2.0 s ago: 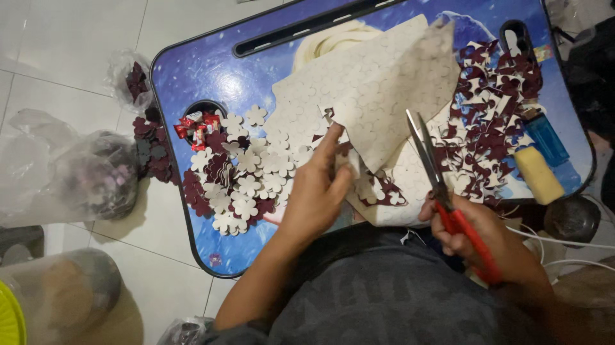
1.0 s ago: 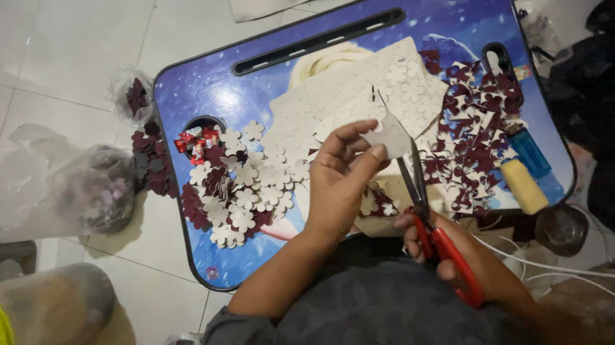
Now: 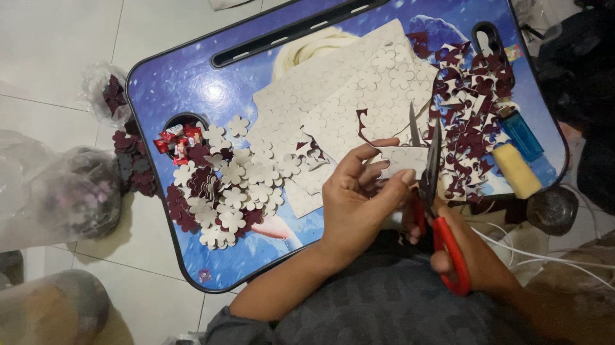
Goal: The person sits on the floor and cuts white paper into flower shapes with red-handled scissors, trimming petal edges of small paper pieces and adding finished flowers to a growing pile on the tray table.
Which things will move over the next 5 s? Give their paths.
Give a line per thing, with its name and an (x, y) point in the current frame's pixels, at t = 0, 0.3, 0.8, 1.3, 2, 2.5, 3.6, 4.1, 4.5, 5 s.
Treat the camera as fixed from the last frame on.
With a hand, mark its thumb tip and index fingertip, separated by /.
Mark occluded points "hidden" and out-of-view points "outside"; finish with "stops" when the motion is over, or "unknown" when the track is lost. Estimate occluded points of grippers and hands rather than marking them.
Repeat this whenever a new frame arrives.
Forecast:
small white paper piece: (404, 162) (402, 163) (392, 164) (402, 166) (389, 169) (382, 174) (416, 180) (407, 178) (414, 192) (400, 189)
left hand: (406, 177)/(397, 145) (405, 176)/(394, 148) (392, 178)/(381, 148) (401, 180)/(389, 147) (391, 182)/(374, 154) (385, 177)/(377, 161) (412, 187)/(404, 186) (410, 181)/(403, 167) (416, 199)/(406, 174) (403, 196)/(395, 173)
right hand: (450, 261)/(404, 196) (451, 254)/(403, 205) (425, 236)/(413, 228) (458, 258)/(403, 211) (433, 203)/(420, 237) (419, 236)/(419, 234) (457, 259)/(405, 217) (445, 256)/(411, 229) (464, 267)/(409, 220) (464, 257)/(412, 223)

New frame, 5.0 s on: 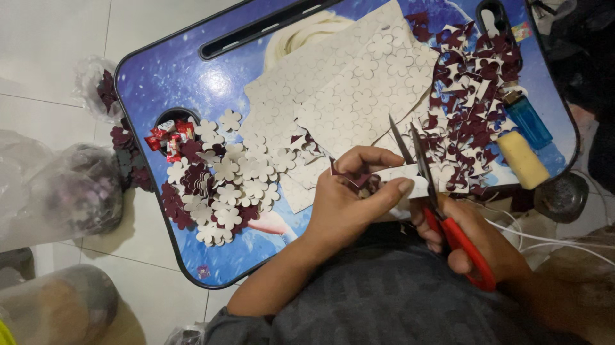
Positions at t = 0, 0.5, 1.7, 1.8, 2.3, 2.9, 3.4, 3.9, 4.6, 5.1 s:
red-handled scissors: (434, 204) (426, 205) (426, 205) (426, 205) (422, 206) (423, 206) (423, 207) (422, 210) (420, 211) (425, 206)
small white paper piece: (401, 180) (382, 171) (390, 179) (389, 175) (378, 163) (386, 169) (382, 167) (373, 166) (371, 167) (401, 174)
left hand: (404, 187)/(396, 164) (387, 179)/(382, 153) (397, 184)/(377, 140) (395, 180)/(373, 139) (382, 168)/(366, 129) (393, 181)/(376, 137) (386, 178)/(369, 133) (374, 171)/(354, 127) (372, 171)/(355, 131) (405, 186)/(393, 164)
right hand: (467, 250)/(415, 214) (455, 251)/(417, 228) (439, 264)/(414, 220) (449, 255)/(410, 221) (425, 204)/(421, 229) (448, 270)/(407, 217) (424, 198)/(416, 224) (441, 265)/(422, 231) (432, 269)/(419, 231) (452, 250)/(406, 225)

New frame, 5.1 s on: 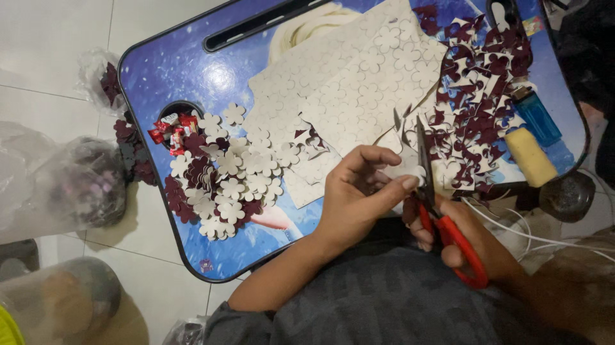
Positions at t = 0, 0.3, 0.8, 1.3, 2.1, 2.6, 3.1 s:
small white paper piece: (406, 171) (407, 168) (403, 169) (406, 182) (389, 175) (377, 171) (380, 161)
left hand: (409, 183)/(398, 160) (410, 181)/(401, 166) (403, 172)/(395, 158) (409, 187)/(400, 162) (389, 179)/(381, 153) (371, 170)/(363, 146) (389, 167)/(372, 131)
right hand: (456, 247)/(409, 222) (455, 251)/(408, 222) (443, 254)/(406, 218) (465, 254)/(407, 214) (447, 255)/(418, 223) (423, 222)/(425, 231) (417, 251)/(412, 221)

